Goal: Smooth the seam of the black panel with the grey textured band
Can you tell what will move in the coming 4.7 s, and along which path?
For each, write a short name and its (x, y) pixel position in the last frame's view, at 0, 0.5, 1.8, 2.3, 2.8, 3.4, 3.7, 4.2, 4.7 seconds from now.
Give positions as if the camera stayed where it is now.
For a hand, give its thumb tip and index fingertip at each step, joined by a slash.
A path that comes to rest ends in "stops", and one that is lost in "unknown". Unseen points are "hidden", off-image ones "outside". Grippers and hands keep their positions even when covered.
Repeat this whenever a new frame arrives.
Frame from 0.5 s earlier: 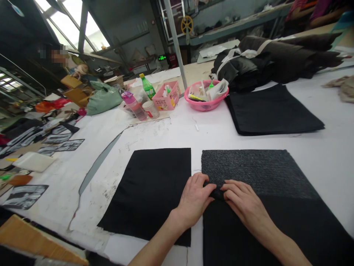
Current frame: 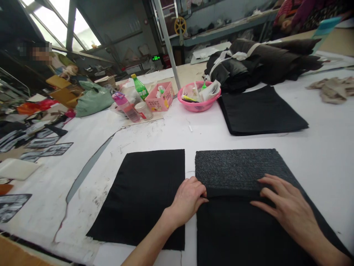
left hand: (207, 200)/(204, 198) (208, 201)/(204, 198) (201, 193)/(203, 192) (200, 194)/(203, 192) (200, 193)/(202, 192) (197, 194)/(200, 191) (202, 198)/(206, 189) (201, 201)/(208, 191) (206, 201)/(212, 192)
right hand: (258, 201)/(265, 198) (253, 197)/(250, 184) (221, 192)/(210, 190) (220, 192)/(209, 190) (220, 192)/(208, 189) (220, 191)/(208, 189) (218, 192)/(208, 190) (226, 192)/(217, 192) (228, 193)/(218, 192)

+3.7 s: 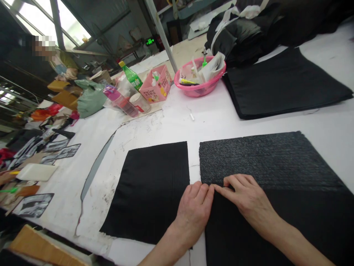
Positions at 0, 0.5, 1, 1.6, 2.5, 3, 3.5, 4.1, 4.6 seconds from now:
black panel with grey textured band: (268, 198) (270, 199) (271, 200) (274, 202) (278, 205) (277, 203) (279, 204) stops
left hand: (207, 195)/(212, 185) (207, 199)/(215, 188) (213, 198)/(219, 188) (218, 199)/(226, 187) (227, 201)/(240, 189) (226, 200)/(239, 188) (232, 200)/(245, 190) (239, 200)/(254, 190) (249, 201)/(267, 192)
right hand: (227, 189)/(215, 186) (237, 189)/(225, 188) (238, 190)/(226, 188) (252, 190)/(238, 189) (265, 193)/(249, 190) (264, 191)/(248, 190) (268, 193)/(254, 190) (287, 194)/(268, 191) (300, 195)/(279, 191)

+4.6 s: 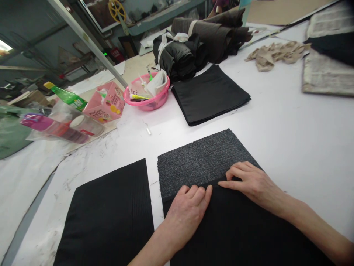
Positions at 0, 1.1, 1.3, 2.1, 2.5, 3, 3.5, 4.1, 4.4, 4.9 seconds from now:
black panel with grey textured band: (221, 197) (221, 193) (221, 192) (221, 192) (220, 191) (218, 190) (217, 190) (213, 189) stops
left hand: (201, 201)/(212, 187) (211, 198)/(222, 184) (213, 196)/(224, 183) (223, 192)/(233, 179) (226, 192)/(234, 178) (231, 189)/(240, 176) (239, 188)/(246, 176) (243, 187)/(252, 174) (245, 186)/(251, 175) (247, 186)/(255, 173)
right hand: (230, 183)/(218, 184) (245, 177)/(231, 179) (244, 177)/(230, 179) (251, 176)/(237, 176) (257, 175)/(243, 175) (264, 172)/(250, 173) (266, 172)/(252, 173) (286, 167)/(273, 159) (269, 172)/(258, 170) (272, 172)/(260, 171)

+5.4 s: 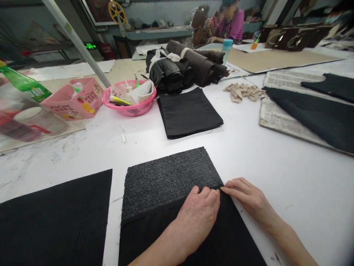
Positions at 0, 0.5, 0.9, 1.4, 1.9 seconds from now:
black panel with grey textured band: (180, 208) (179, 208) (180, 208) (181, 212) (179, 217)
left hand: (215, 205)/(218, 197) (216, 205)/(218, 198) (216, 210)/(223, 193) (215, 206)/(218, 193) (168, 225)/(176, 212)
right hand: (232, 193)/(222, 190) (232, 191)/(223, 190) (235, 195)/(225, 190) (238, 202)/(224, 188) (239, 199)/(229, 188)

